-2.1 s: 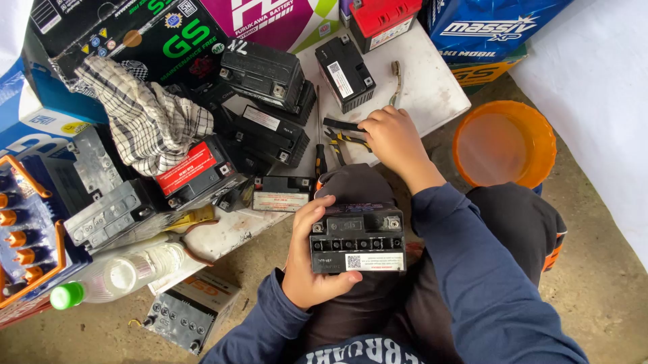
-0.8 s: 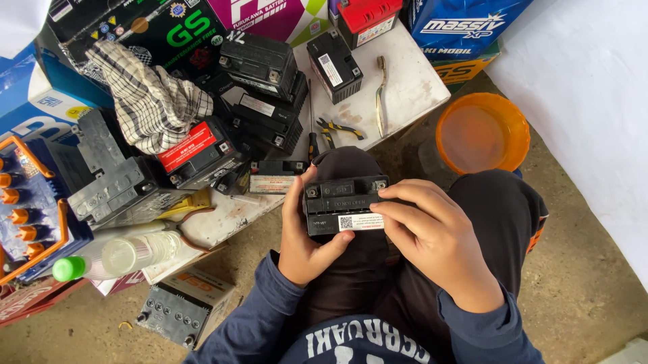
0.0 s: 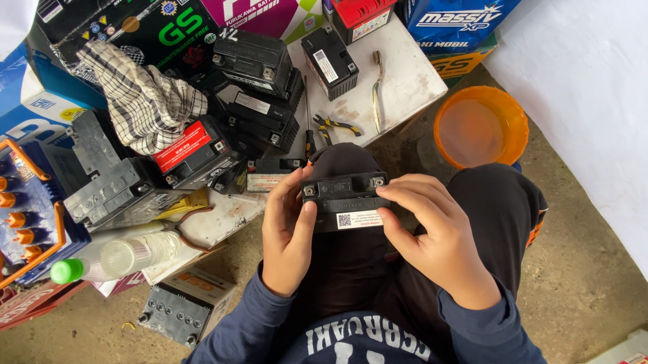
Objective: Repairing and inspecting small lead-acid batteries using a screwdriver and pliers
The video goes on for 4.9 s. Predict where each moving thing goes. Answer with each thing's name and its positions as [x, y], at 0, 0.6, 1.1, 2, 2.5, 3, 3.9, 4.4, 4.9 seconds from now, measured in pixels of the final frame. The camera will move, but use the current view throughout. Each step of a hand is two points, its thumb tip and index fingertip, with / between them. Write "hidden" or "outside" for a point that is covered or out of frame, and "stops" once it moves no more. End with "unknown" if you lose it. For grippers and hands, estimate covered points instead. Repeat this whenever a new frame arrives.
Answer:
left hand: [309, 205]/[300, 174] [313, 206]/[302, 172] [310, 202]/[308, 169] [341, 205]/[323, 180] [312, 207]/[309, 168] [315, 205]/[307, 167] [326, 205]/[316, 164] [324, 204]/[320, 166] [326, 207]/[316, 162]
right hand: [383, 208]/[382, 189] [382, 202]/[380, 161] [377, 208]/[374, 164] [362, 207]/[378, 154] [358, 206]/[378, 152] [357, 212]/[383, 152] [348, 211]/[375, 159] [361, 209]/[378, 154] [356, 205]/[376, 153]

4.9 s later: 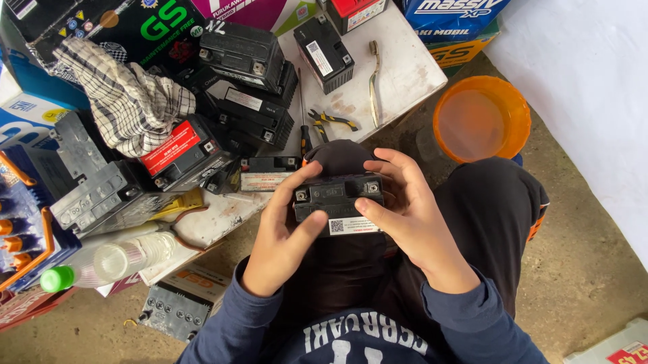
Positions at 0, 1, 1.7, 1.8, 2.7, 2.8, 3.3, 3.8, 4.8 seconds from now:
left hand: [324, 212]/[313, 164] [310, 207]/[308, 168] [308, 205]/[311, 176] [308, 204]/[309, 171] [310, 211]/[297, 160] [312, 212]/[294, 158] [299, 211]/[289, 157] [301, 207]/[286, 154] [303, 217]/[294, 167]
right hand: [356, 209]/[376, 153] [360, 206]/[386, 149] [371, 207]/[380, 158] [366, 210]/[375, 162] [362, 213]/[375, 167] [364, 211]/[376, 166] [365, 210]/[375, 167] [369, 210]/[380, 161] [383, 203]/[390, 169]

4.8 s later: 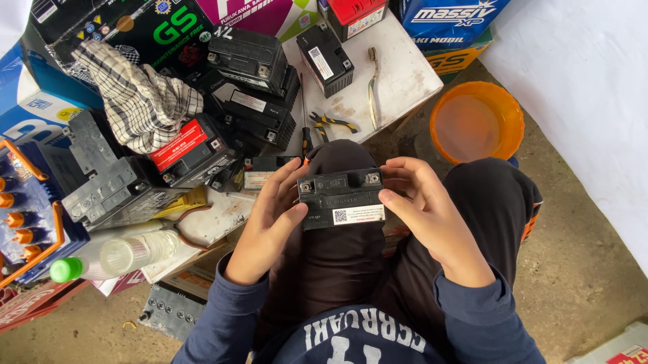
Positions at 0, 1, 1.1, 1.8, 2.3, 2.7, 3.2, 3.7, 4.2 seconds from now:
small black battery with white QR label: [341, 198] [341, 198] [344, 198] [434, 74] [419, 62] [420, 62] [416, 66] stops
black battery cap strip: [341, 200] [341, 201] [343, 201] [432, 75] [417, 63] [418, 65] [416, 71] [412, 71] [413, 66]
left hand: [304, 207]/[297, 161] [312, 206]/[299, 160] [315, 203]/[298, 156] [408, 50]/[418, 47] [394, 49]/[405, 49] [398, 46]/[401, 35] [405, 48]/[408, 36] stops
right hand: [380, 193]/[388, 162] [383, 194]/[382, 155] [376, 202]/[380, 156] [456, 79]/[448, 74] [438, 59]/[434, 59] [436, 64]/[429, 67] [431, 56]/[443, 55] [417, 61]/[439, 57] [415, 59]/[441, 57]

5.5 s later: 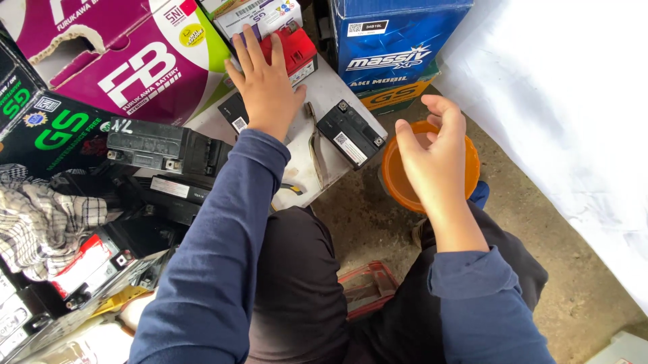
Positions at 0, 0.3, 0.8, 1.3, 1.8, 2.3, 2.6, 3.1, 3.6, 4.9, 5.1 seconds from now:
battery with red top: [294, 53] [294, 53] [294, 53] [281, 57] [284, 57] [296, 85] [277, 224] [243, 264] [242, 273] [294, 301] [293, 301]
old toothbrush: [314, 145] [314, 145] [314, 145] [314, 145] [314, 145] [314, 145] [314, 145] [314, 145] [316, 137] [320, 297] [338, 302]
left hand: [302, 86]/[274, 34] [305, 92]/[275, 43] [201, 203]/[192, 185] [258, 226]/[252, 207] [253, 225]/[247, 208] [259, 228]/[218, 208] [275, 273]/[185, 248] [253, 307]/[205, 287] [253, 317]/[195, 291] [293, 347]/[249, 320] [290, 353]/[247, 322]
right hand: [402, 122]/[423, 100] [338, 150]/[337, 130] [276, 186]/[270, 166] [251, 86]/[297, 25] [257, 84]/[284, 21] [255, 126]/[282, 53] [227, 297]/[262, 211] [287, 210]/[290, 188] [313, 174]/[311, 145] [353, 313]/[334, 300] [375, 324]/[354, 307]

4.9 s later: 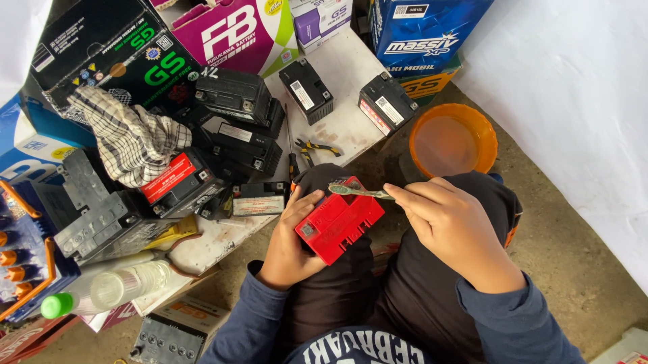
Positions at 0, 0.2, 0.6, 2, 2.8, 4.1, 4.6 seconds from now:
old toothbrush: [373, 193] [387, 198] [396, 192] [384, 175] [386, 173] [389, 172] [375, 181]
right hand: [403, 197]/[387, 188] [420, 208]/[404, 193] [436, 195]/[416, 184] [420, 168]/[396, 165] [423, 163]/[398, 161] [419, 164]/[399, 161] [414, 181]/[395, 173]

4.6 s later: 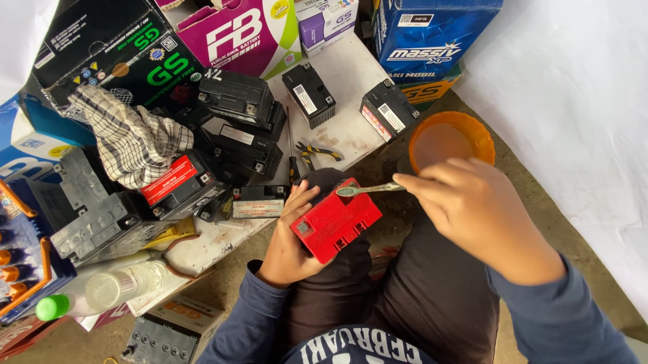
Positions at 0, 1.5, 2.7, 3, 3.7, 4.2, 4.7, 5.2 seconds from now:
battery with red top: [335, 220] [360, 214] [381, 195] [379, 193] [387, 185] [387, 180] [388, 183] [383, 178]
old toothbrush: [378, 188] [359, 247] [388, 238] [383, 230] [396, 209] [398, 200] [399, 207] [401, 226]
left hand: [338, 249]/[312, 208] [367, 248]/[332, 213] [383, 220]/[357, 192] [379, 218]/[354, 188] [378, 212]/[368, 169] [378, 204]/[367, 163] [379, 208]/[368, 165] [377, 204]/[361, 163]
right hand: [417, 189]/[397, 180] [382, 286]/[372, 258] [405, 284]/[404, 254] [401, 267]/[400, 245] [406, 238]/[406, 220] [403, 227]/[404, 209] [408, 241]/[408, 220] [415, 260]/[416, 237]

